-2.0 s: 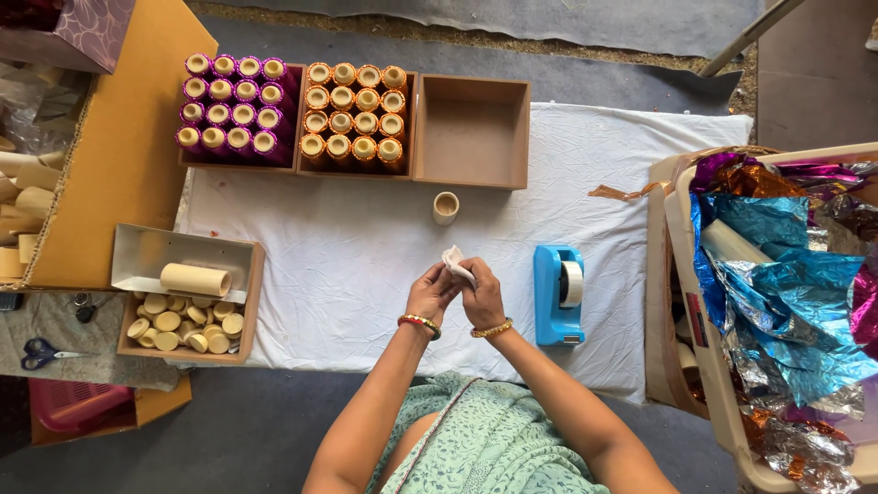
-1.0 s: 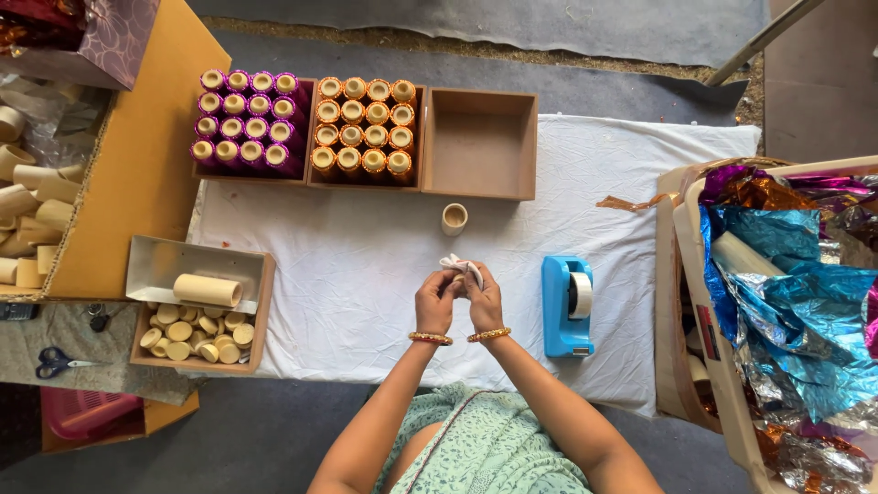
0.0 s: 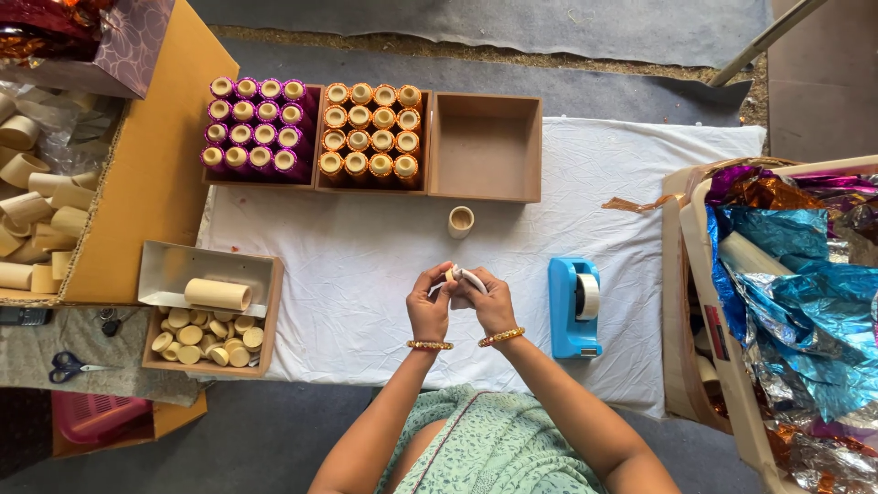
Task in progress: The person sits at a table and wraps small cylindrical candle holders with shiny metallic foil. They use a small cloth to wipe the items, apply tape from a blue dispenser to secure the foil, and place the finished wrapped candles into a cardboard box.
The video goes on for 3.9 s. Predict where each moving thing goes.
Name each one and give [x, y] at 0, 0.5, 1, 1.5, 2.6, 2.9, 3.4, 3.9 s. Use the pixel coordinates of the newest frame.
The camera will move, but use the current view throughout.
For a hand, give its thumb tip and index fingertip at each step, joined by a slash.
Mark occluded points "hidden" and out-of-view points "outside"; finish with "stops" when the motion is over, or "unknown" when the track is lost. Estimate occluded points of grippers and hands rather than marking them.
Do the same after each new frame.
small white wiping cloth: [468, 280] [465, 287] [477, 292] [483, 288] [470, 271] [444, 271] [442, 253] [454, 262]
small round beige lid: [451, 276] [456, 280] [461, 285] [464, 275] [445, 257] [428, 250] [406, 240] [351, 228]
left hand: [457, 281]/[449, 264] [448, 278]/[463, 279] [465, 291]/[460, 277] [465, 277]/[471, 264] [450, 265]/[453, 251] [432, 257]/[445, 263] [410, 242]/[414, 230] [360, 235]/[352, 219]
right hand: [460, 282]/[454, 281] [474, 295]/[467, 288] [478, 297]/[475, 280] [480, 289]/[487, 273] [460, 273]/[470, 260] [455, 282]/[441, 266] [443, 259]/[446, 244] [473, 270]/[490, 247]

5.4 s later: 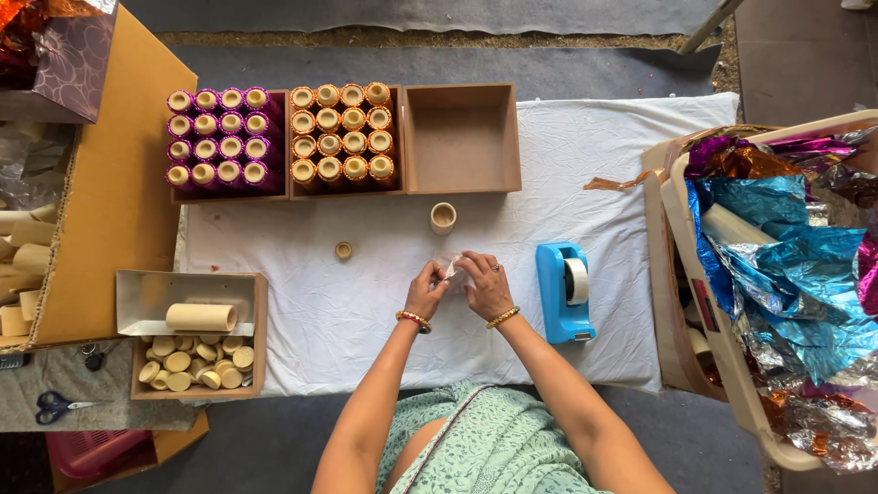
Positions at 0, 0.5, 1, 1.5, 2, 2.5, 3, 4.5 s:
left hand: [446, 281]/[441, 276] [439, 260]/[433, 242] [468, 289]/[470, 253] [470, 294]/[470, 257] [395, 338]/[383, 304] [388, 325]/[372, 305] [432, 325]/[423, 296] [414, 290]/[439, 256]
right hand: [467, 287]/[459, 261] [464, 261]/[465, 256] [473, 269]/[467, 250] [469, 291]/[469, 259] [533, 316]/[523, 289] outside [817, 228]/[835, 220] [471, 350]/[473, 350]

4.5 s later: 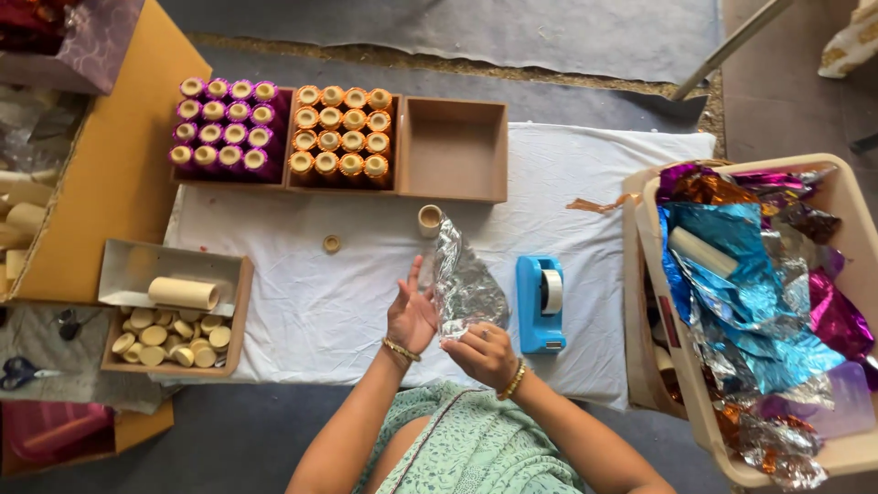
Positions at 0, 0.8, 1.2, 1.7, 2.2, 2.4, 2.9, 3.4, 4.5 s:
small white wiping cloth: hidden [448, 273] [492, 246] stops
beige cylindrical candle holder: [429, 220] [429, 220] [429, 220] [429, 220] [424, 202] [417, 203] [406, 279] [407, 290] [423, 302]
blue and silver foil sheet: [465, 281] [413, 311] [405, 291] [405, 271] [404, 267] [400, 267] [398, 267] [397, 272] [404, 277]
left hand: [397, 283]/[424, 256] [398, 296]/[396, 290] [405, 289]/[403, 276] [375, 240]/[372, 228] [419, 310]/[417, 257] [413, 313]/[417, 248] [403, 311]/[394, 248] [404, 325]/[412, 313] [425, 316]/[436, 293]
right hand: [444, 345]/[446, 345] [455, 273]/[460, 249] [449, 273]/[454, 241] [424, 285]/[429, 287] [416, 223]/[430, 198] [417, 225]/[427, 203] [424, 300]/[413, 273] [435, 306]/[419, 276] [444, 317]/[438, 290]

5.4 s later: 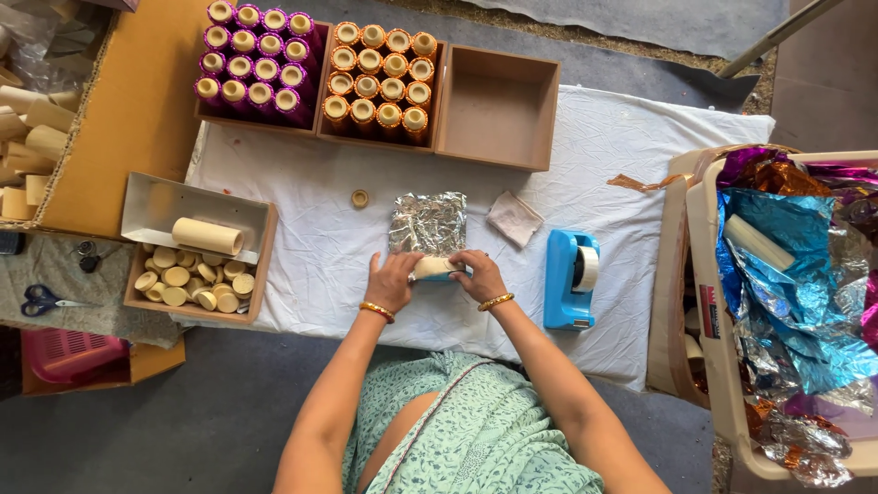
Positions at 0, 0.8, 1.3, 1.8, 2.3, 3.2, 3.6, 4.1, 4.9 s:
blue and silver foil sheet: [427, 236] [430, 235] [426, 234] [425, 230] [428, 228] [432, 252] [431, 250] [430, 255] [428, 257]
left hand: [417, 284]/[422, 256] [442, 276]/[450, 261] [435, 268]/[445, 243] [437, 258]/[440, 237] [439, 252]/[443, 230] [446, 270]/[443, 249] [442, 263]/[437, 249] stops
right hand: [450, 275]/[451, 261] [458, 260]/[461, 245] [457, 278]/[451, 253] [454, 260]/[455, 234] [452, 256]/[457, 233] [449, 235]/[447, 215] [450, 239]/[451, 236] [452, 249]/[452, 251] [449, 258]/[448, 261]

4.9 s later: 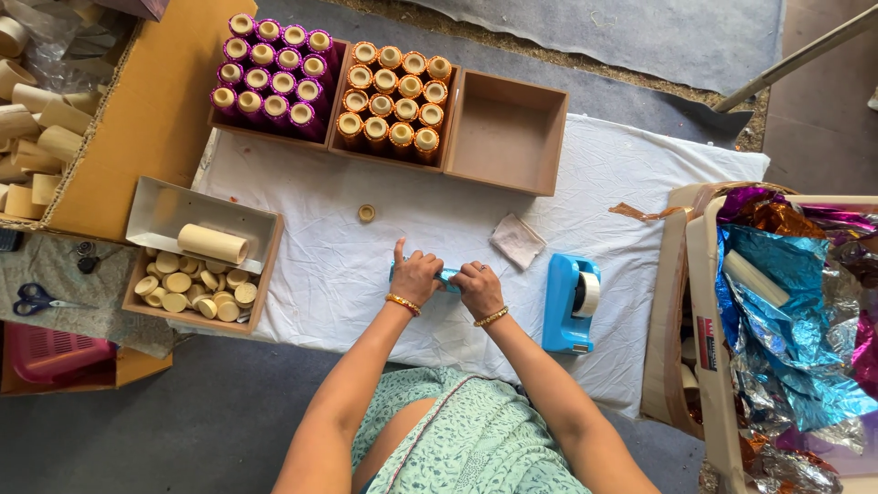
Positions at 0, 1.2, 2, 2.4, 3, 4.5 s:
left hand: [442, 285]/[438, 274] [444, 279]/[443, 265] [407, 283]/[410, 276] [440, 288]/[449, 266] [437, 282]/[446, 268] [438, 285]/[442, 269]

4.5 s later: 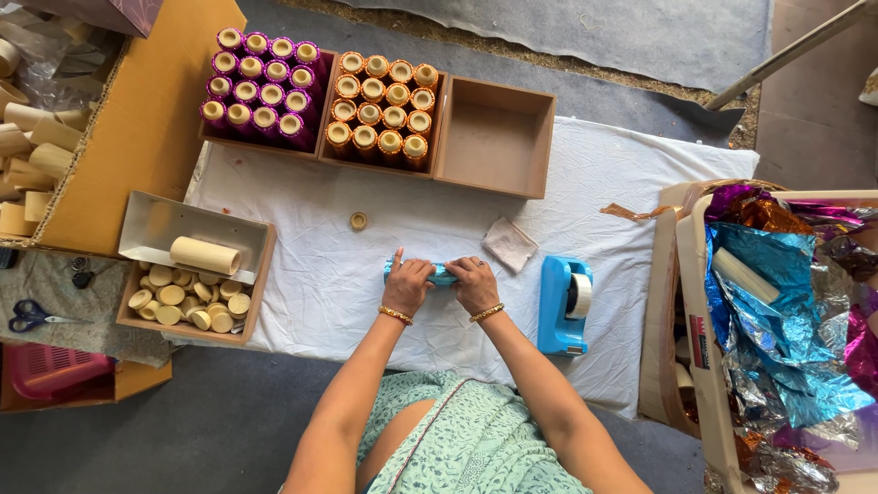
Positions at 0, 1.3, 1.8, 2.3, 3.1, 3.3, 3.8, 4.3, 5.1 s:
blue and silver foil sheet: [424, 273] [436, 272] [436, 273] [423, 274] [424, 276] [414, 273] [407, 274] stops
left hand: [431, 285]/[434, 269] [440, 284]/[441, 267] [440, 283]/[440, 267] [430, 285]/[428, 270] [430, 283]/[431, 280] [419, 286]/[419, 276] [413, 287]/[413, 275] stops
right hand: [454, 284]/[444, 265] [570, 352]/[580, 356] [632, 358]/[629, 350] [536, 336]/[533, 337] [401, 295]/[393, 292] [445, 269]/[437, 257] [429, 292]/[432, 270] [462, 295]/[466, 287] [577, 341]/[575, 339]

